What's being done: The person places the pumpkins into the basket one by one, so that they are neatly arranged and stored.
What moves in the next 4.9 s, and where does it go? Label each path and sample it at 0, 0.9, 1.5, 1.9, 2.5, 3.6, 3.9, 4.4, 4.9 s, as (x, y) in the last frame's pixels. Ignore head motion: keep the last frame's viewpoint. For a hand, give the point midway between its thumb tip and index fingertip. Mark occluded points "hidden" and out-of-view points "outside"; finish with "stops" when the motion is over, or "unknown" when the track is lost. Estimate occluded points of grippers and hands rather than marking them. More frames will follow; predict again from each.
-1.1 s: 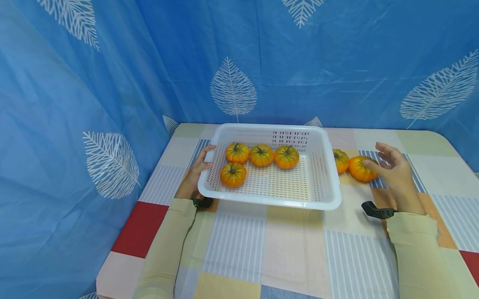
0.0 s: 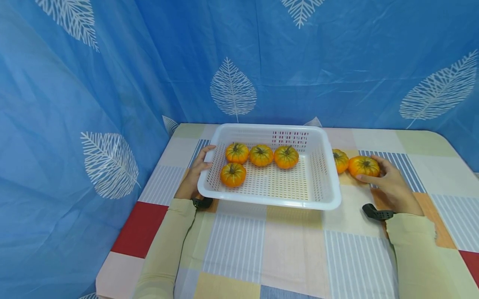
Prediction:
small orange pumpkin: (364, 168) (368, 158) (362, 152) (355, 154) (339, 160) (305, 162) (295, 164) (284, 167) (275, 169)
right hand: (368, 164) (374, 152) (368, 147) (360, 149) (345, 159) (307, 162) (297, 165) (285, 167) (276, 169)

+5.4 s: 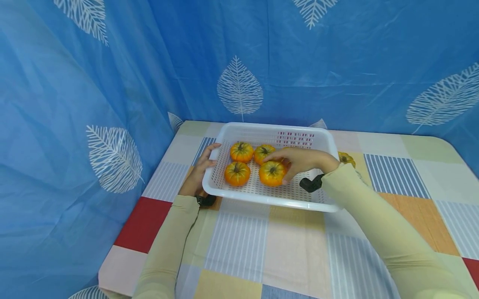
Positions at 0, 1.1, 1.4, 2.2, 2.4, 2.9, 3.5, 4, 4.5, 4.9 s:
small orange pumpkin: (272, 173) (263, 178) stops
right hand: (274, 173) (265, 176) (264, 175) (268, 172) (269, 171) (274, 167) (284, 166) (302, 161) (322, 156) (341, 149)

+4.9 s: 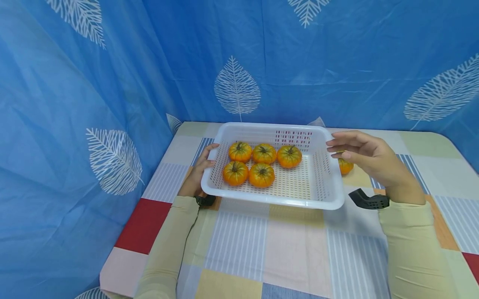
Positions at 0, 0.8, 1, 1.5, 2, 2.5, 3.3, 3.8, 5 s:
small orange pumpkin: (344, 164) (344, 164) (344, 164) (344, 164) (344, 164) (345, 159) (347, 161) (348, 159) (360, 147)
right hand: (339, 146) (361, 142) (361, 143) (354, 151) (350, 157) (349, 160) (350, 161) (352, 158) (368, 145)

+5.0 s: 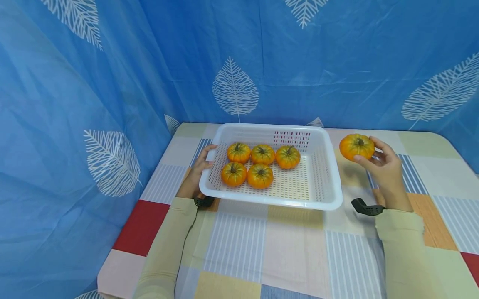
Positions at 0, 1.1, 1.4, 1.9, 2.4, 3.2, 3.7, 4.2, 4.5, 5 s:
small orange pumpkin: (357, 148) (338, 160) (333, 163) (327, 167) (314, 170) (294, 167) (290, 172) (286, 176) stops
right hand: (366, 145) (348, 158) (342, 162) (334, 166) (319, 167) (299, 164) (294, 169) (291, 172) stops

